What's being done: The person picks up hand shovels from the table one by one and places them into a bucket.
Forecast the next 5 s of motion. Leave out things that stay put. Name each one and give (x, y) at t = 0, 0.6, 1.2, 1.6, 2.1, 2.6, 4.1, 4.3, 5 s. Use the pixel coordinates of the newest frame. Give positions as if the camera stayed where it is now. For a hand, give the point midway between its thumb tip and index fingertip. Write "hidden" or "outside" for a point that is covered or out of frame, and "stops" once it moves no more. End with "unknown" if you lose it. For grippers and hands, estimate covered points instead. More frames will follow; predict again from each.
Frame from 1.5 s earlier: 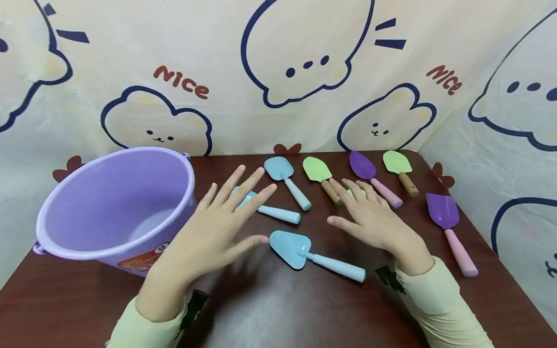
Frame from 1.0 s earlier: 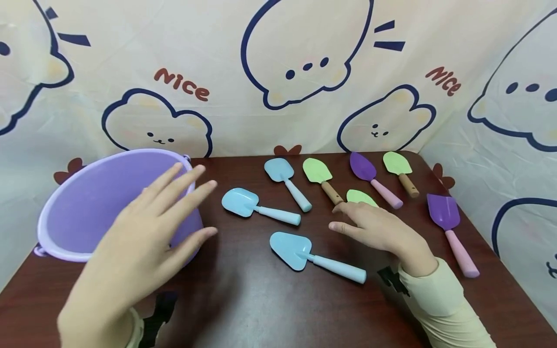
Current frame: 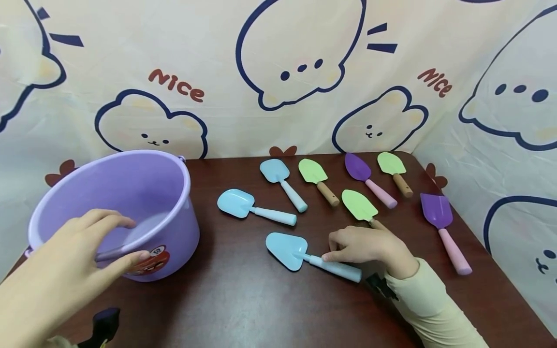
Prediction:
light blue pointed shovel: (305, 256) (304, 258) (305, 255) (305, 254) (306, 249) (306, 238) (291, 201) (286, 196) (251, 182)
purple plastic bucket: (116, 215) (117, 214) (117, 214) (118, 213) (130, 212) (130, 214) (129, 217) stops
left hand: (137, 242) (125, 255) (128, 253) (127, 251) (138, 254) (135, 258) (136, 261) stops
right hand: (325, 259) (328, 265) (328, 258) (322, 258) (324, 256) (323, 246) (314, 210) (309, 205) (284, 184)

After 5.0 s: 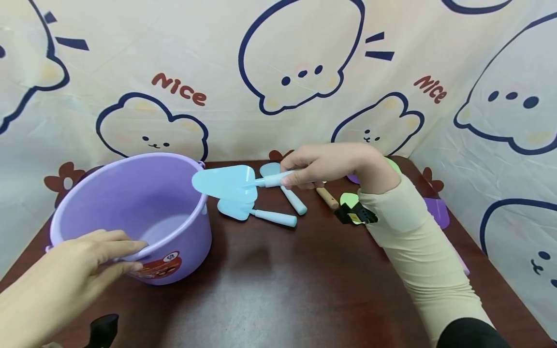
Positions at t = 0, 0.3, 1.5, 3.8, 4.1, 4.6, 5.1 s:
light blue pointed shovel: (254, 183) (227, 177) (156, 196) (166, 236) (165, 237) (175, 232) (175, 232)
right hand: (286, 185) (257, 177) (173, 189) (166, 220) (167, 220) (164, 218) (159, 206)

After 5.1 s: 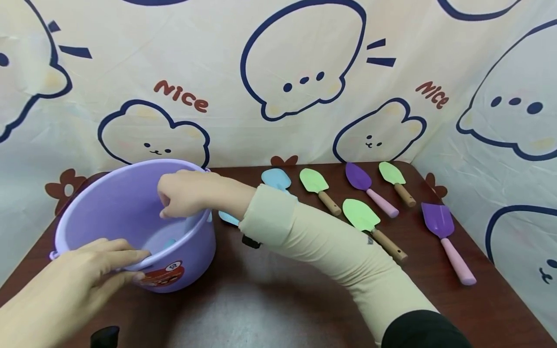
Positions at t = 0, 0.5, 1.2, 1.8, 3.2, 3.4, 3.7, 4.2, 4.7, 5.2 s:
light blue square-bladed shovel: (231, 218) (231, 218) (231, 218) (231, 218) (254, 218) (253, 219) (254, 218) (255, 218) (255, 214) (254, 203)
right hand: (161, 213) (184, 168) (258, 177) (268, 209) (268, 227) (265, 229) (264, 229) (262, 229) (262, 225) (265, 217)

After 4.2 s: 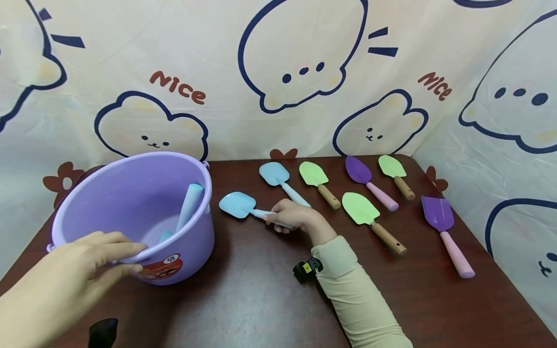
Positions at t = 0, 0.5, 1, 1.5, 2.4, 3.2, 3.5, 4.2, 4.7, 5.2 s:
light blue square-bladed shovel: (253, 212) (253, 208) (253, 197) (252, 191) (249, 186) (250, 174) (244, 169) (220, 171) (203, 174) (186, 177)
right hand: (260, 223) (261, 219) (264, 211) (263, 206) (265, 203) (266, 193) (263, 188) (244, 188) (228, 188) (214, 186)

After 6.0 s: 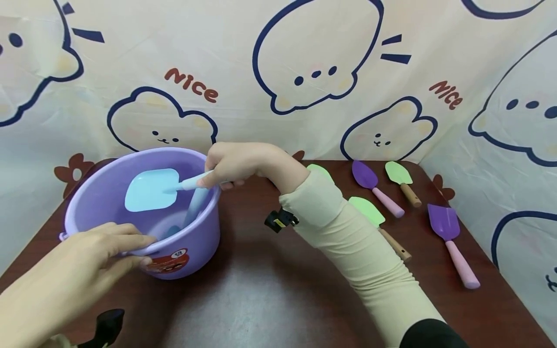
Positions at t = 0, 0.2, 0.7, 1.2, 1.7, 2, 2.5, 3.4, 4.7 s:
light blue square-bladed shovel: (179, 186) (176, 188) (166, 199) (166, 220) (172, 223) (171, 226) (175, 230) (176, 230) (183, 228)
right hand: (203, 187) (200, 189) (179, 196) (165, 209) (168, 215) (171, 218) (172, 218) (170, 219) (263, 174)

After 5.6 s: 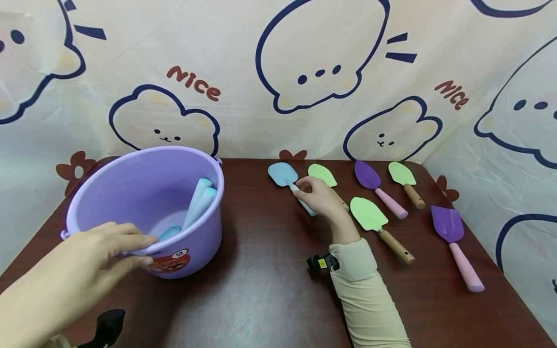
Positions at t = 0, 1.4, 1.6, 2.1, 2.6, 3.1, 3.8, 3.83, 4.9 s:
light blue square-bladed shovel: (292, 185) (291, 186) (292, 186) (291, 187) (291, 186) (286, 186) (283, 171) (282, 170) (277, 158)
right hand: (290, 188) (294, 201) (291, 201) (285, 198) (286, 197) (283, 198) (281, 186) (281, 185) (278, 176)

